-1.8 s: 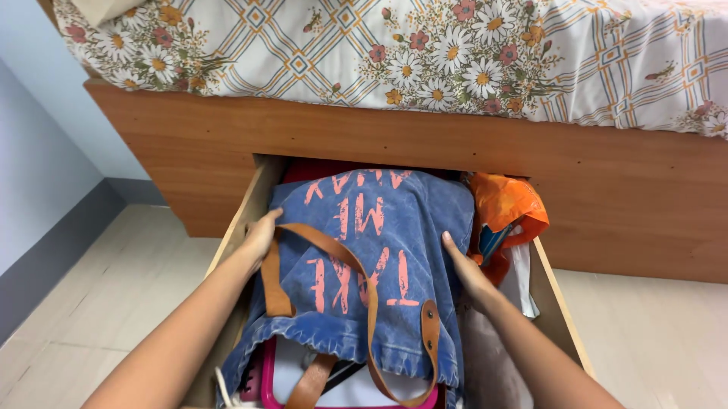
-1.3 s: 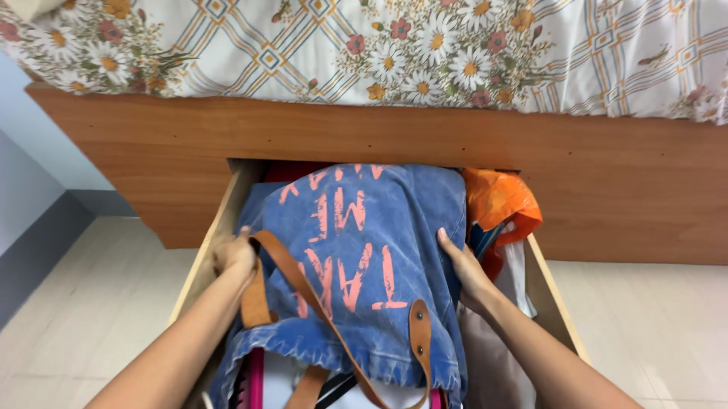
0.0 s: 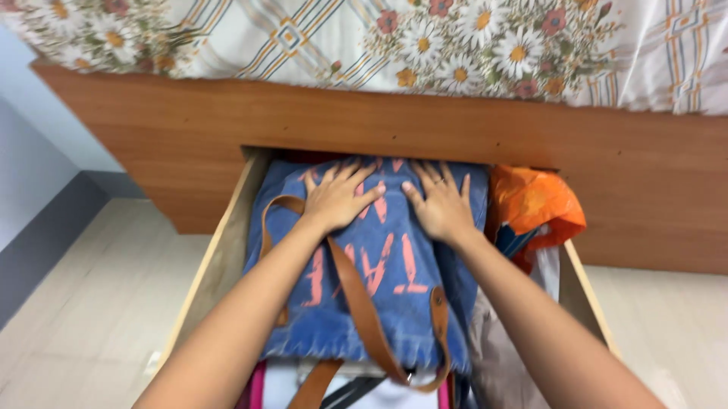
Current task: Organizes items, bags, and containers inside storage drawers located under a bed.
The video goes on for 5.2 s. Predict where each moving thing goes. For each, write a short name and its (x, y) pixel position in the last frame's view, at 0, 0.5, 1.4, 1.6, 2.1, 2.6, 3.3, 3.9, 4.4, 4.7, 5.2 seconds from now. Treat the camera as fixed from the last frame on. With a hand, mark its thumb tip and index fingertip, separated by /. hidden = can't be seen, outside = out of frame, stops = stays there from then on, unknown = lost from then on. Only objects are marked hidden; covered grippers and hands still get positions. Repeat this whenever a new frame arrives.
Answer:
left hand: (383, 193)/(372, 164) (340, 318)/(349, 258) (264, 393)/(257, 366) (265, 375)/(245, 330) (232, 361)/(233, 357) (222, 397)/(215, 391) (287, 190)/(254, 187) (286, 193)/(274, 203) (286, 189)/(271, 195) (287, 202)/(269, 201) (291, 208)/(270, 205)
right hand: (404, 186)/(416, 159) (404, 272)/(434, 218) (453, 406)/(453, 373) (438, 364)/(463, 361) outside outside/(474, 394) (469, 200)/(482, 208) (480, 167)/(480, 168) (411, 194)/(448, 176) (420, 243)/(432, 256) (422, 360)/(456, 363)

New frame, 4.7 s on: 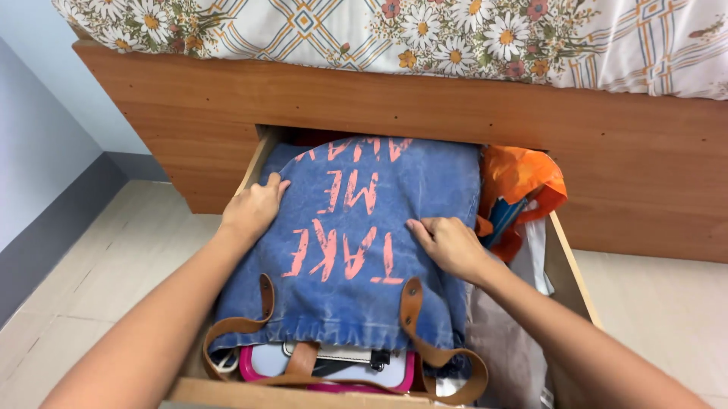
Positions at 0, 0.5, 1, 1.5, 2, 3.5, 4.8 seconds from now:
blue denim tote bag with pink lettering: (353, 239) (358, 242) (364, 240) (365, 252) (359, 246) (359, 239) (359, 239)
orange plastic bag: (521, 182) (521, 182) (521, 182) (521, 182) (521, 182) (507, 171) (491, 179)
left hand: (288, 185)/(271, 185) (292, 190)/(272, 188) (297, 189)/(275, 182) (303, 179)/(282, 153) (347, 174)/(332, 147) (274, 189)/(252, 160) (277, 189)/(262, 172)
right hand: (411, 222)/(422, 236) (410, 324)/(441, 331) (404, 310)/(434, 337) (410, 297)/(461, 334) (355, 195)/(376, 160) (498, 184)/(509, 157) (486, 160)/(510, 158)

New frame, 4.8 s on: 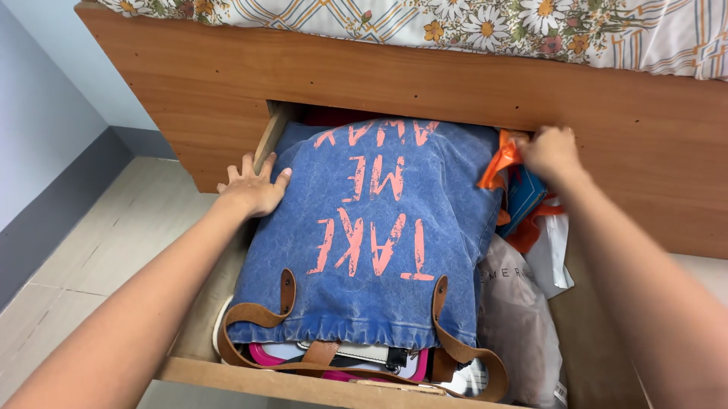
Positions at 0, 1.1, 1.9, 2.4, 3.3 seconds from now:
orange plastic bag: (514, 165) (525, 158) (534, 156) (544, 159) (544, 159)
left hand: (288, 171)/(272, 153) (289, 173)/(274, 153) (291, 180)/(256, 138) (288, 198)/(260, 143) (248, 231)/(238, 228)
right hand: (511, 144)/(536, 142) (517, 176)/(555, 162) (509, 209)/(543, 158) (527, 240)/(536, 179) (597, 267)/(612, 262)

